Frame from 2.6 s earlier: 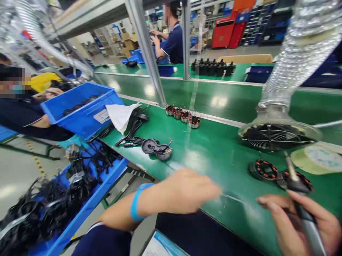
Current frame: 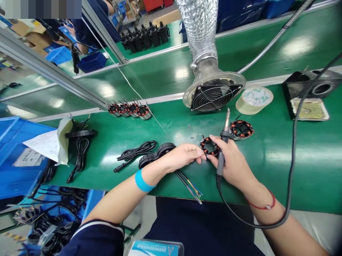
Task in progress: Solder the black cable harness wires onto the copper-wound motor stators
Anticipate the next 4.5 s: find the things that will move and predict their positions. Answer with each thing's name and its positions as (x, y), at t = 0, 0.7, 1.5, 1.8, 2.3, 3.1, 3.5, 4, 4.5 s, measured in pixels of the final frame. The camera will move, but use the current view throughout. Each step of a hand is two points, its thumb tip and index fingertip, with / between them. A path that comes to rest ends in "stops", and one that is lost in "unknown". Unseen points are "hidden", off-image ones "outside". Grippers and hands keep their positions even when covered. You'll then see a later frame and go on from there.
soldering iron: (222, 149) (234, 161) (212, 159) (216, 154) (219, 157) (238, 172) (233, 172) (230, 171) (230, 170)
silver solder wire: (141, 97) (141, 97) (136, 99) (133, 103) (144, 97) (153, 103) (156, 102) (157, 106) (159, 107)
black cable harness with twin caps: (154, 156) (159, 149) (153, 151) (150, 155) (153, 155) (155, 145) stops
left hand: (206, 152)/(205, 161) (192, 155)/(193, 160) (185, 160)/(185, 169) (184, 150)/(190, 158) (197, 155)/(197, 158) (193, 137)/(195, 142) stops
right hand: (209, 155)/(210, 136) (214, 160)/(220, 142) (193, 158)/(198, 140) (195, 157)/(205, 137) (198, 155)/(207, 140) (218, 162)/(225, 158) (216, 162)/(219, 156) (215, 161)/(217, 156) (215, 162)/(219, 154)

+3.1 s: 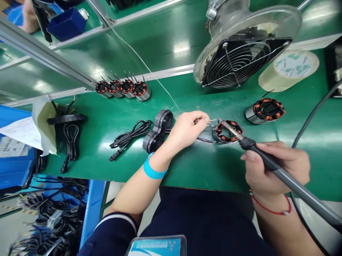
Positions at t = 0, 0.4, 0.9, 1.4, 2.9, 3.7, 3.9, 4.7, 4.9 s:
soldering iron: (273, 165) (264, 164) (261, 163) (260, 162) (230, 130) (252, 140) (268, 159) (257, 179) (256, 179)
silver solder wire: (152, 73) (157, 72) (158, 78) (161, 79) (149, 71) (155, 70) (156, 75) (163, 82) (164, 82)
copper-wound motor stator: (228, 132) (228, 132) (228, 132) (228, 132) (220, 131) (224, 132) stops
left hand: (206, 121)/(208, 127) (207, 120)/(208, 126) (206, 119)/(207, 126) (207, 119)/(208, 125) (205, 120)/(205, 123) (207, 127)/(208, 132) (204, 129)/(207, 134) stops
right hand: (241, 151)/(254, 146) (237, 151)/(245, 145) (235, 150)/(242, 144) (236, 151)/(245, 142) (214, 130)/(219, 108) (233, 133)/(245, 110) (242, 151)/(257, 135) (231, 164)/(239, 157) (232, 165)/(240, 157)

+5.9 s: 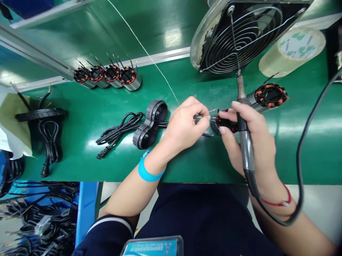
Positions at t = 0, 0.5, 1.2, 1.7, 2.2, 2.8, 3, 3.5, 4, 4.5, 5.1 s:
soldering iron: (244, 134) (238, 132) (250, 135) (248, 133) (281, 176) (275, 180) (276, 182) (268, 159) (261, 138) (240, 125) (247, 128)
silver solder wire: (150, 57) (147, 56) (161, 53) (155, 59) (159, 68) (163, 73) (162, 74) (161, 72) (154, 62) (138, 55) (133, 52)
black cable harness with twin caps: (150, 124) (148, 125) (149, 126) (151, 126) (155, 128) stops
copper-wound motor stator: (225, 122) (224, 120) (226, 121) (228, 120) (231, 121) (231, 121) (231, 121) (231, 121) (231, 121) (222, 121) (226, 130)
left hand: (205, 116)/(208, 122) (205, 117)/(208, 123) (207, 123)/(211, 128) (206, 124)/(213, 128) (210, 125)/(215, 128) (210, 124)/(214, 128) (210, 124)/(214, 127) (210, 123)/(214, 126) (212, 123)/(216, 126) (200, 128)/(199, 128) (210, 124)/(205, 129)
right hand: (221, 130)/(232, 102) (217, 127)/(227, 102) (223, 131)/(237, 105) (227, 129)/(235, 104) (246, 160)/(258, 153) (243, 163)/(255, 156) (244, 164)/(256, 156) unknown

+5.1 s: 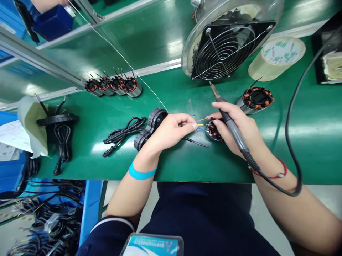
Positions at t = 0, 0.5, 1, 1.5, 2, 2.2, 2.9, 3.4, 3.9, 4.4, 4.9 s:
soldering iron: (232, 128) (263, 131) (234, 128) (231, 128) (227, 125) (228, 124) (229, 135) (221, 139) (219, 154) (213, 152) (210, 145)
silver solder wire: (131, 68) (132, 61) (135, 60) (140, 61) (131, 64) (131, 64) (140, 59) (133, 65) (135, 62) (127, 67) (121, 68)
black cable harness with twin caps: (150, 128) (150, 129) (150, 130) (149, 130) (146, 129) (144, 129) (146, 130) (143, 130) (140, 129) (140, 132) (139, 132)
copper-wound motor stator: (215, 130) (219, 129) (215, 131) (216, 144) (212, 140) (211, 140) (212, 143) (207, 141) (207, 142) (203, 137) (200, 134)
left hand: (200, 125)/(196, 130) (201, 121)/(198, 130) (202, 120)/(198, 127) (203, 124)/(199, 130) (197, 121)/(193, 128) (194, 122)/(193, 124) (198, 130)/(198, 136) (194, 126)/(195, 131) (186, 133)/(194, 133) (185, 134)/(189, 136) (187, 133)/(193, 136)
right hand: (216, 123)/(213, 104) (235, 125)/(246, 102) (215, 120)/(210, 102) (206, 131)/(202, 110) (201, 125)/(202, 102) (205, 125)/(209, 101) (203, 136)/(200, 118) (201, 134)/(200, 114) (204, 147)/(204, 130) (200, 143)/(197, 129) (194, 139)/(192, 119)

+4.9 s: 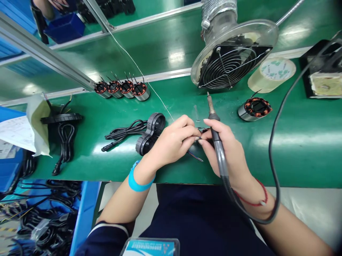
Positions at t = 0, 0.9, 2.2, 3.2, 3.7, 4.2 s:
soldering iron: (219, 147) (271, 123) (259, 133) (247, 147) (247, 147) (251, 147)
silver solder wire: (142, 75) (111, 61) (104, 48) (137, 51) (135, 59) (145, 64)
black cable harness with twin caps: (150, 133) (136, 129) (133, 128) stops
copper-wound motor stator: (207, 137) (186, 109) (188, 107) stops
copper-wound motor stator: (255, 109) (254, 109) (236, 126) (229, 139) stops
left hand: (196, 136)/(201, 139) (167, 98)/(171, 91) (172, 107)/(169, 113) (227, 129)/(212, 142) (224, 135)/(218, 147) (209, 145)/(209, 143)
right hand: (202, 141)/(202, 123) (251, 119)/(261, 100) (237, 135)/(249, 109) (228, 148)/(232, 125) (228, 148)/(231, 125) (231, 148)/(236, 124)

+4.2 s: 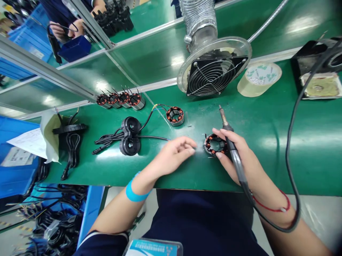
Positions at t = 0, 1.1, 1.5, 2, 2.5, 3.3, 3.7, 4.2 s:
soldering iron: (234, 154) (236, 155) (238, 156) (234, 161) (245, 176) stops
silver solder wire: (131, 82) (135, 87) (149, 78) (144, 82) (150, 89) (154, 92) stops
black cable harness with twin caps: (130, 136) (150, 145) (152, 148) (149, 147) (146, 141) stops
left hand: (195, 151)/(197, 149) (191, 144)/(190, 143) (205, 151)/(206, 155) (199, 142)/(199, 146) (195, 136)/(197, 141) stops
right hand: (217, 154)/(219, 131) (210, 153)/(220, 130) (212, 153)/(224, 131) (212, 152)/(220, 130) (227, 165)/(230, 155) (227, 166)/(229, 157) (227, 166)/(227, 157) (225, 166)/(226, 156)

